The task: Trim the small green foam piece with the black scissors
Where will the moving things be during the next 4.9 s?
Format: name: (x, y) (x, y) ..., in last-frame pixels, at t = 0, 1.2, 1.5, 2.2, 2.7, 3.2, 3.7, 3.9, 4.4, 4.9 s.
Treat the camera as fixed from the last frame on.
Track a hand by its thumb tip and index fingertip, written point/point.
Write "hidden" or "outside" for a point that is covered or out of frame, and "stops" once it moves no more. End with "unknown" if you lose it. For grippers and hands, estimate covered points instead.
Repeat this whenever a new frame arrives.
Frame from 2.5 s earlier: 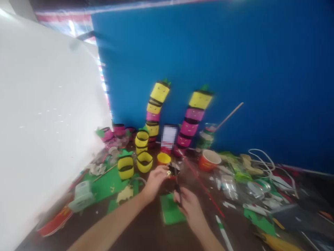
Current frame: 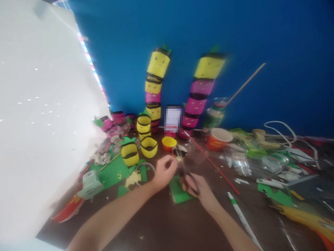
small yellow-green foam piece: (179, 159) (178, 159) (177, 158) (176, 158) (175, 157) (174, 157) (175, 155) stops
left hand: (177, 159)/(176, 166) (175, 158)/(174, 166) (174, 157)/(174, 165) (173, 156)/(173, 164) (172, 156)/(171, 163) (171, 154)/(170, 162) stops

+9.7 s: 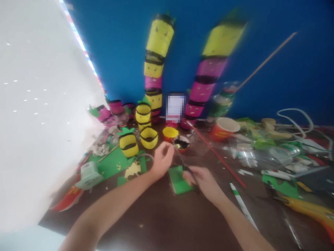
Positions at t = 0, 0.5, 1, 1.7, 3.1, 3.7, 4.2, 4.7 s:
black scissors: (184, 165) (184, 165) (184, 165) (184, 165) (192, 168) (190, 169) stops
right hand: (182, 171)/(189, 182) (182, 171)/(190, 182) (182, 172)/(189, 181) (182, 173)/(190, 183) (195, 172)/(190, 182) (195, 176)/(190, 183) (194, 173)/(192, 185) (191, 173)/(191, 184)

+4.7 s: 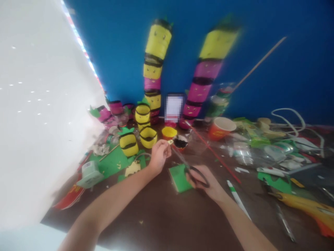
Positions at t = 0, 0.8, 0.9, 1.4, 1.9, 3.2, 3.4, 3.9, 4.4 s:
small yellow-green foam piece: (171, 142) (178, 148) (178, 148) (177, 149) (177, 148) (169, 140) (168, 140) (167, 139) (170, 141)
left hand: (169, 143)/(167, 147) (176, 150)/(173, 153) (176, 149)/(173, 152) (176, 149)/(173, 152) (176, 149)/(173, 152) (168, 140)/(167, 145) (168, 140)/(167, 145) (166, 140)/(166, 144) (169, 142)/(168, 146)
right hand: (189, 170)/(189, 181) (185, 168)/(189, 180) (185, 169)/(188, 180) (185, 169)/(189, 179) (185, 169)/(188, 179) (180, 172)/(190, 181) (180, 173)/(190, 182) (180, 174)/(191, 181) (183, 175)/(196, 182)

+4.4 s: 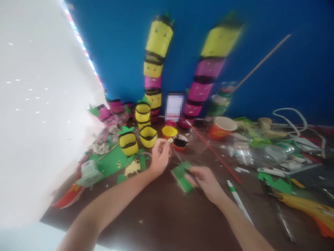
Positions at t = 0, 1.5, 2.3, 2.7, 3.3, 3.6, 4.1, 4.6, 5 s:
small yellow-green foam piece: (170, 140) (179, 151) stops
left hand: (169, 142)/(168, 145) (179, 152)/(176, 156) stops

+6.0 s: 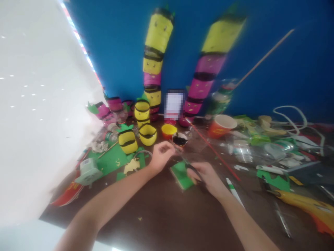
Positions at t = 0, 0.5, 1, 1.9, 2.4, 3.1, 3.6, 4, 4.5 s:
black scissors: (188, 164) (196, 162) (200, 163) (199, 161) (195, 159) stops
small yellow-green foam piece: (177, 149) (182, 153) (181, 153) (178, 157) (186, 159) (188, 162) (187, 162) (187, 161) (182, 154)
left hand: (176, 149)/(174, 152) (181, 151)/(180, 154) (179, 150)/(182, 156) (179, 160)/(177, 160) (185, 160)/(186, 159) (187, 164)/(187, 163) (187, 164)/(188, 164) (187, 163)/(187, 163) (182, 153)/(183, 152)
right hand: (185, 168)/(197, 181) (193, 165)/(195, 176) (198, 167)/(195, 171) (194, 166)/(194, 173) (186, 164)/(187, 163) (187, 162)/(188, 164) (187, 163)/(188, 165) (187, 164)/(188, 165) (185, 164)/(188, 168)

